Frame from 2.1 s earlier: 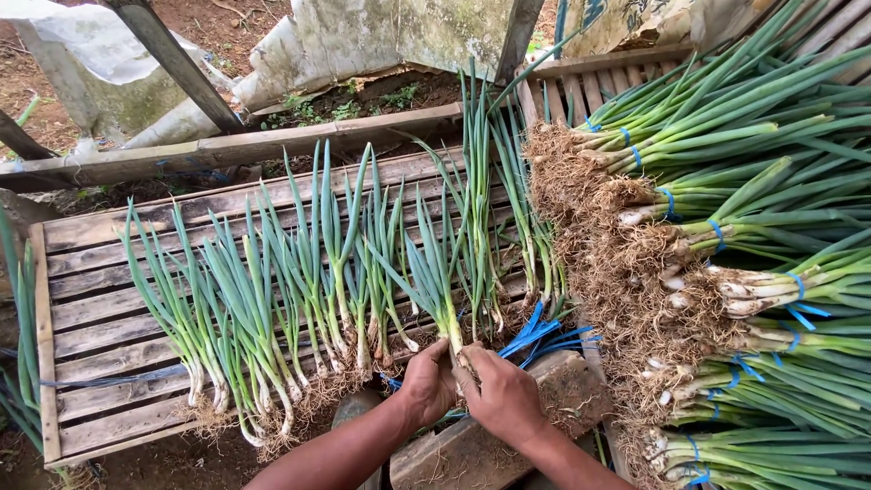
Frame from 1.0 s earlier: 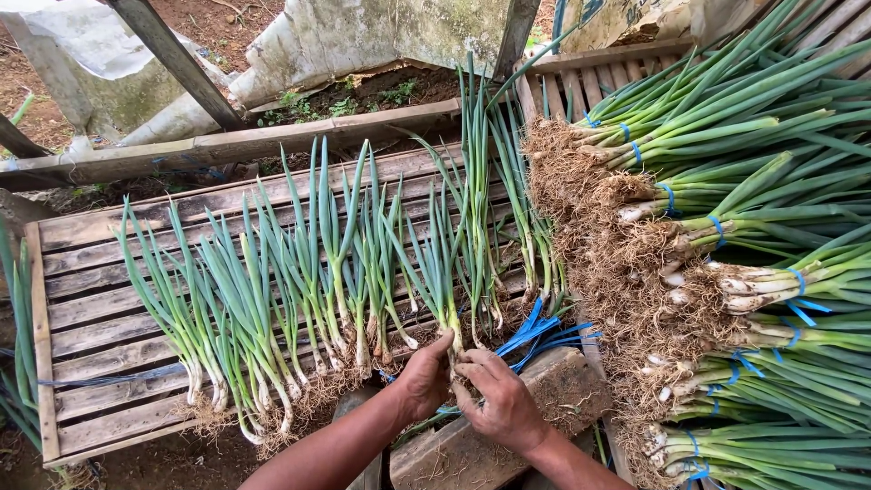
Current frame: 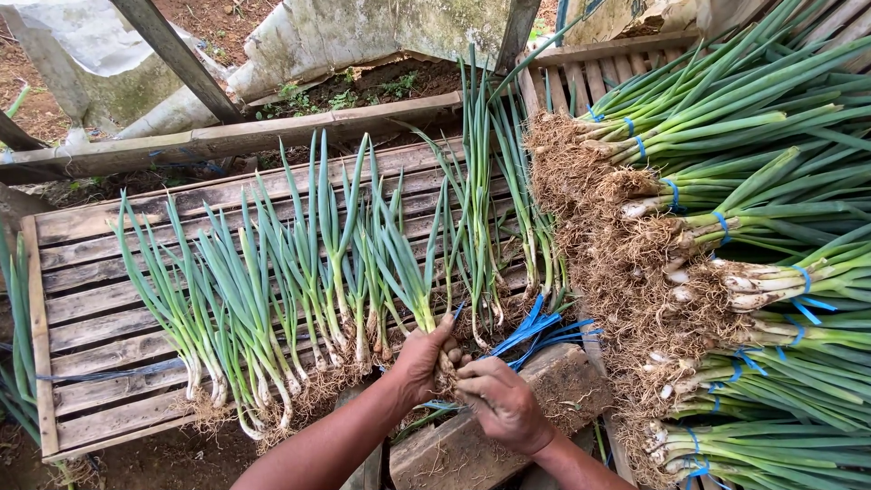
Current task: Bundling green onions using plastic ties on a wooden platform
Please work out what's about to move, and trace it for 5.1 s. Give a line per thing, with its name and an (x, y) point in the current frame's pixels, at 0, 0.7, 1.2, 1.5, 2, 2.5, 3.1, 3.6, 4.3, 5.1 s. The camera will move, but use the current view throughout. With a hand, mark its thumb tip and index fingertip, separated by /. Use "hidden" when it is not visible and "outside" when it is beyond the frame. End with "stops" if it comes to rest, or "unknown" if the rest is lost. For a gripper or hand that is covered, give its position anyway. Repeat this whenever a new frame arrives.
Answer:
bunch of green onions: (418, 302) (384, 259) (413, 285) (395, 288) (392, 291) (399, 294) (406, 301) (414, 299) (423, 306) (412, 298)
few loose green onion stalks: (524, 220) (524, 220) (524, 220) (524, 220) (531, 220) (515, 223) (540, 249) (498, 267) (416, 314) (516, 246)
left hand: (450, 317)/(450, 332) (411, 266)/(420, 281) (439, 303)/(441, 317) (420, 311)/(424, 321) (408, 320)/(411, 329) (414, 326)/(426, 324) (426, 332)/(436, 327) (410, 310)/(445, 320) (446, 332)/(448, 336) (435, 314)/(431, 320)
right hand: (459, 395)/(459, 386) (450, 426)/(463, 439) (434, 429)/(454, 433) (477, 363)/(478, 348) (521, 281)/(545, 272) (525, 272)/(524, 266) (553, 285)/(542, 285) (496, 319)/(493, 292) (451, 377)/(449, 344) (526, 339)/(530, 309)

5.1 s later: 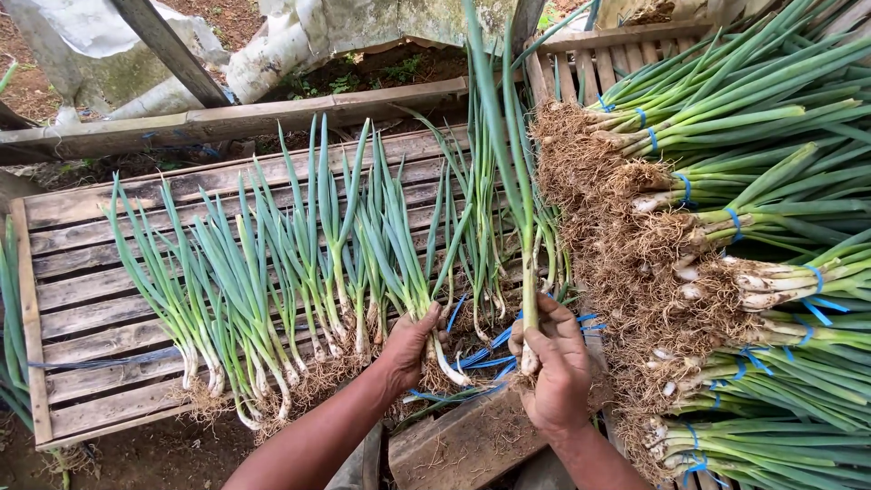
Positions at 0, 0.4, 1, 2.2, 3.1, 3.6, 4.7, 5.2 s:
bunch of green onions: (412, 289) (422, 287) (428, 287) (420, 287) (433, 292) (445, 280) (449, 280) (452, 273)
few loose green onion stalks: (524, 238) (436, 264) hidden hidden hidden hidden hidden hidden
left hand: (435, 305)/(431, 311) (413, 289)/(455, 307) (444, 306)/(454, 330) (452, 318)/(451, 329) (457, 328)/(445, 327) (465, 336)/(464, 323) (465, 337)/(464, 333) (469, 327)/(466, 324)
right hand: (529, 333)/(534, 303) (447, 358)/(450, 318) (437, 371)/(441, 348) (447, 377)/(454, 337) (455, 346)/(460, 340) (453, 304)/(460, 310) (463, 298)/(463, 307) (458, 304)/(459, 307)

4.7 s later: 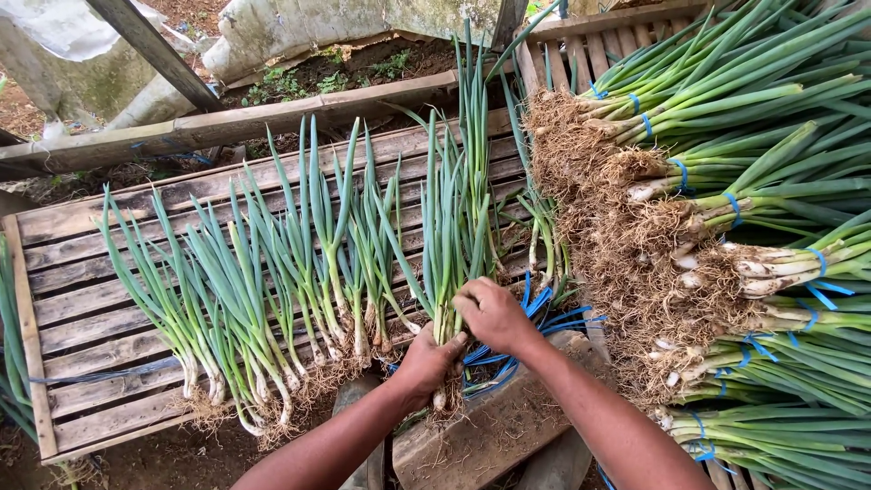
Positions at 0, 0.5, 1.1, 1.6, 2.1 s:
bunch of green onions: (442, 279) (445, 271) (368, 267) (396, 283) (381, 271)
left hand: (461, 336)/(460, 332) (465, 326)/(461, 323) (410, 282)/(414, 288) (461, 302)/(467, 306) (426, 289)/(446, 293)
right hand: (457, 297)/(458, 306) (453, 303)/(453, 305) (475, 312)/(494, 278) (515, 318)/(481, 288) (443, 352)/(443, 352)

